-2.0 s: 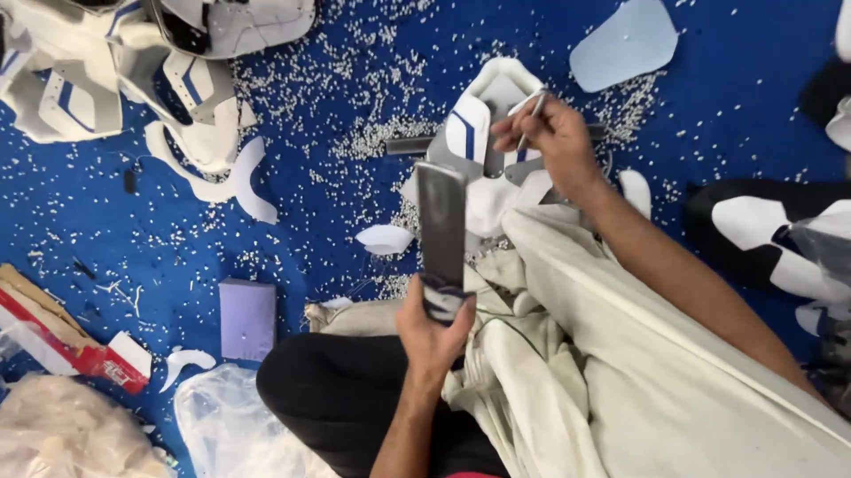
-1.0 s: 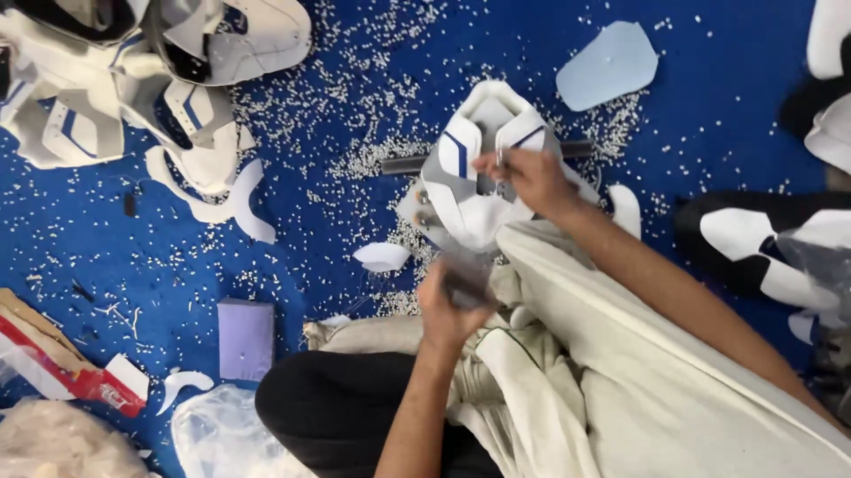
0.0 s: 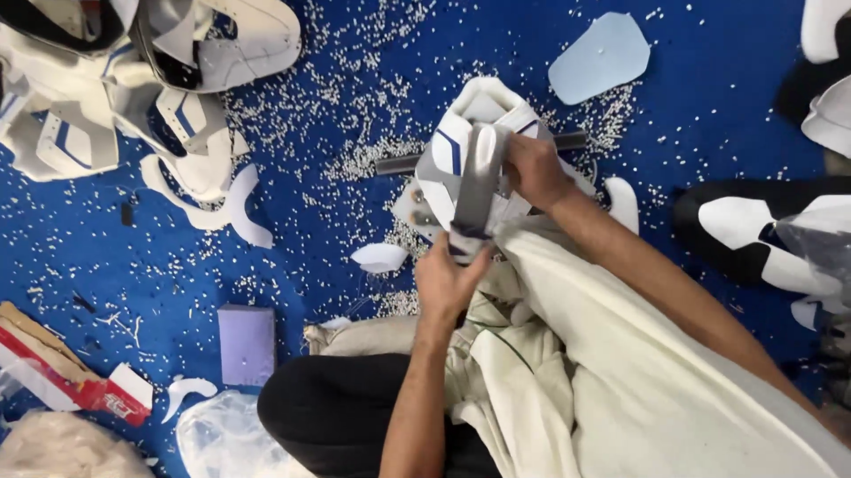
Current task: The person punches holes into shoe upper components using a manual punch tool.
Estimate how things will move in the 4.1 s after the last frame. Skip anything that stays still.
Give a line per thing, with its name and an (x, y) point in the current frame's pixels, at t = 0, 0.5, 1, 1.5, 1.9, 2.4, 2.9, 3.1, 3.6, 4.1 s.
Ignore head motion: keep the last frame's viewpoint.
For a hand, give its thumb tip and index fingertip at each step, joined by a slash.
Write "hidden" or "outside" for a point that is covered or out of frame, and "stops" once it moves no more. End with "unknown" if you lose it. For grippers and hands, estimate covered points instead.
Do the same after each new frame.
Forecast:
flat metal striking bar with wrapped handle: (476, 199) (422, 385) (400, 257) (418, 311) (367, 297) (438, 238) (434, 225) (416, 284) (408, 302) (413, 303)
small metal hole punch: (501, 131) (503, 115) (472, 134) (457, 191) (466, 151) (468, 145) (470, 140) (468, 130) (467, 122) (463, 122)
left hand: (488, 259)/(458, 244) (496, 338)/(441, 305) (450, 304)/(425, 299) (465, 307)/(436, 289) (450, 331)/(414, 324) (466, 281)/(440, 268) (464, 264)/(436, 259) (465, 271)/(435, 261) (466, 272)/(431, 256) (459, 271)/(424, 261)
right hand: (499, 145)/(485, 135) (498, 116)/(495, 121) (469, 146)/(460, 145) (459, 188)/(447, 186) (460, 153)/(455, 156) (465, 176)/(454, 173) (465, 153)/(459, 153) (467, 134)/(461, 137) (465, 126)/(461, 134) (454, 127)/(449, 123)

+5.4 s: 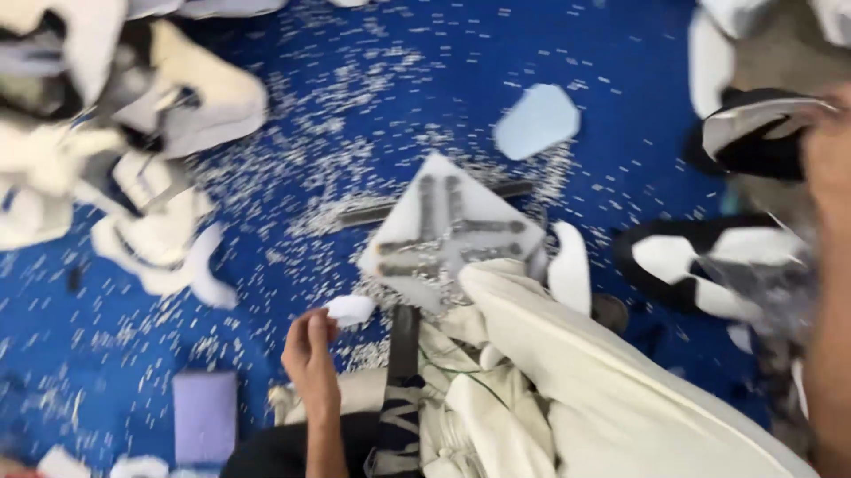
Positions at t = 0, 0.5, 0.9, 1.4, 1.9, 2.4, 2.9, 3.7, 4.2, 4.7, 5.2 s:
flat metal striking bar with wrapped handle: (402, 385) (402, 385) (402, 385) (402, 385) (390, 378) outside (324, 365) (295, 396) (333, 377) (364, 339) outside
small metal hole punch: hidden (494, 108) (475, 160) (461, 197) (441, 207) (440, 231) (442, 196) (437, 193) (438, 186) (435, 186) (440, 162)
black and white shoe upper: hidden (420, 144) (431, 215) (420, 215) stops
left hand: (321, 309)/(327, 303) (375, 149)/(380, 112) (417, 280)/(429, 262) (446, 302)/(440, 274) (423, 411)/(380, 369) (430, 401)/(370, 381) (422, 367)/(388, 367) (427, 341)/(384, 333) (430, 327)/(398, 318) (433, 314)/(407, 310) (437, 352)/(392, 335)

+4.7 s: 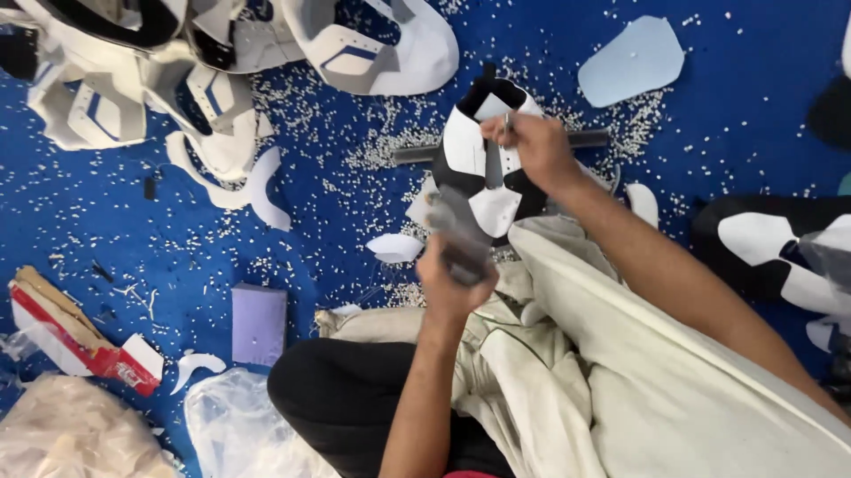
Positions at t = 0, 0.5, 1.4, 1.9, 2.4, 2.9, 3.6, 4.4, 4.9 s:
flat metal striking bar with wrapped handle: (460, 246) (399, 392) (391, 430) (392, 295) (455, 225) (455, 228) (407, 339) (428, 267) (452, 304)
small metal hole punch: (508, 126) (518, 99) (469, 159) (478, 151) (480, 149) (483, 148) (475, 117) (508, 104) (614, 88)
black and white shoe upper: (488, 159) (488, 159) (488, 159) (488, 159) (488, 159) (488, 159) (488, 159) (488, 159) (514, 69)
left hand: (486, 259)/(460, 251) (492, 294)/(448, 270) (478, 346)/(439, 326) (465, 333)/(412, 321) (474, 279)/(447, 265) (478, 277)/(449, 272) (464, 284)/(429, 276) (459, 317)/(434, 316) (482, 107)/(436, 84)
right hand: (511, 130)/(499, 134) (512, 108)/(506, 115) (473, 172)/(463, 172) (473, 147)/(467, 147) (471, 163)/(461, 158) (474, 150)/(465, 145) (468, 118)/(461, 125) (514, 94)/(505, 94) (586, 95)/(574, 79)

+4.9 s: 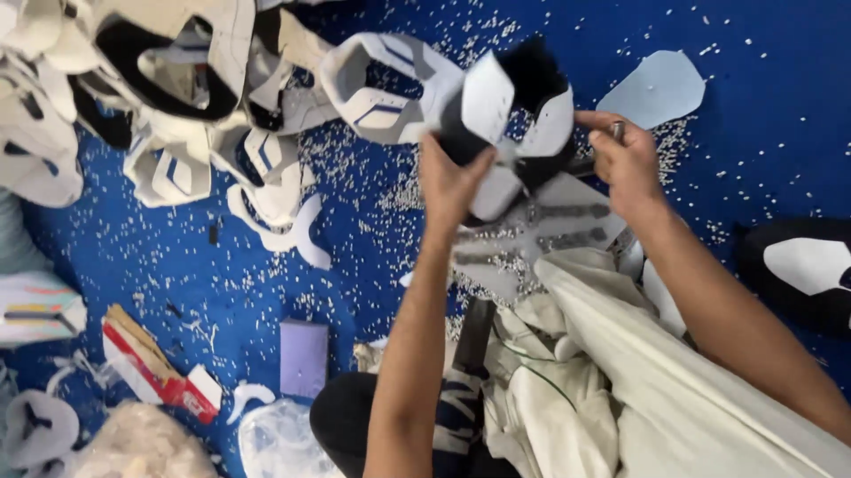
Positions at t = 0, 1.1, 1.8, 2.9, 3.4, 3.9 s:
second black and white shoe upper: (800, 268) (800, 268) outside outside outside outside
left hand: (491, 158)/(447, 140) (397, 278)/(377, 262) (430, 300)/(424, 284) unknown
right hand: (590, 141)/(577, 126) outside outside outside unknown

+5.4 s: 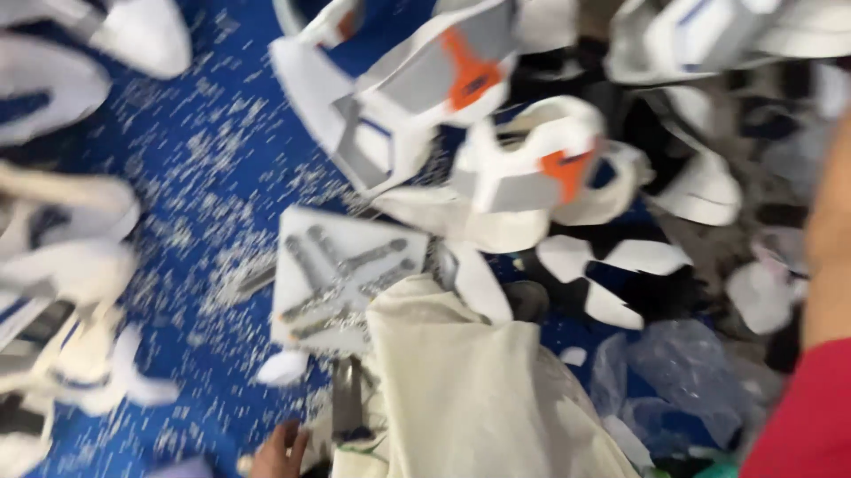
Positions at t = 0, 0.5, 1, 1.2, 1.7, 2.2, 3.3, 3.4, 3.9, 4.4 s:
small metal hole punch: hidden hidden hidden outside (293, 321) hidden (373, 203) (346, 233) (326, 342) hidden
second white and grey shoe upper with blue stripes: (348, 122) (348, 122) (348, 122) (348, 122) (348, 122) (348, 122) (327, 164) (293, 211) (263, 363) (233, 250)
white square punching board: (346, 279) (346, 279) (346, 279) (346, 279) (346, 279) (341, 293) (310, 313) (275, 359) stops
long dark metal rod: (259, 279) (259, 279) (259, 279) (259, 279) (259, 279) (311, 261) (293, 283) (286, 289) stops
white shoe upper with blue stripe and cream lining: hidden (815, 53) (624, 122) (576, 114) (576, 114) (576, 114) hidden hidden hidden hidden
left hand: (305, 430)/(296, 420) (297, 437)/(289, 424) (281, 464)/(276, 447) (277, 477)/(272, 459) (268, 426)/(235, 407) (286, 321)/(225, 298) (248, 313)/(207, 308) (236, 324)/(181, 323) (245, 406)/(222, 393) (245, 313)/(236, 284)

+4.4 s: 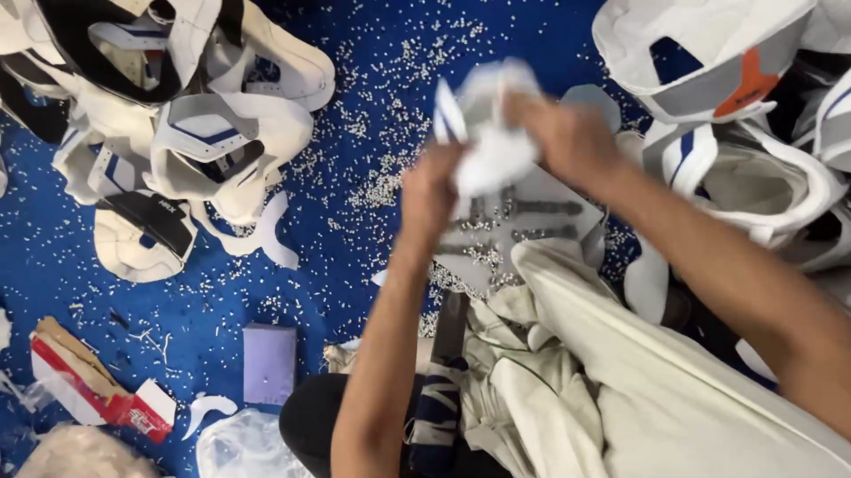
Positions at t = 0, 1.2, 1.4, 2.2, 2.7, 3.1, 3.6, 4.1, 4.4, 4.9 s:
flat metal striking bar with wrapped handle: (443, 372) (443, 372) (443, 372) (451, 344) (468, 267) (439, 316) (473, 270) (470, 260) (469, 296) (387, 425)
small metal hole punch: hidden hidden (545, 166) (493, 190) (494, 198) (498, 178) (503, 188) (505, 174) (490, 176) (496, 149)
second white and grey shoe upper with blue stripes: (489, 126) (485, 188) stops
left hand: (464, 190)/(474, 159) (495, 272)/(500, 238) (478, 309)/(473, 274) (473, 384)/(433, 332) (490, 314)/(470, 305) (484, 357)/(451, 342) (496, 314)/(473, 298) (498, 304)/(473, 292) (486, 302)/(464, 295) (492, 335)/(444, 318)
right hand: (527, 146)/(505, 120) (538, 212)/(521, 202) (533, 174)/(523, 167) (492, 202)/(490, 203) (492, 209)/(480, 198) (493, 186)/(490, 192) (497, 188)/(488, 189) (499, 173)/(494, 173) (491, 186)/(480, 182) (489, 154)/(486, 159)

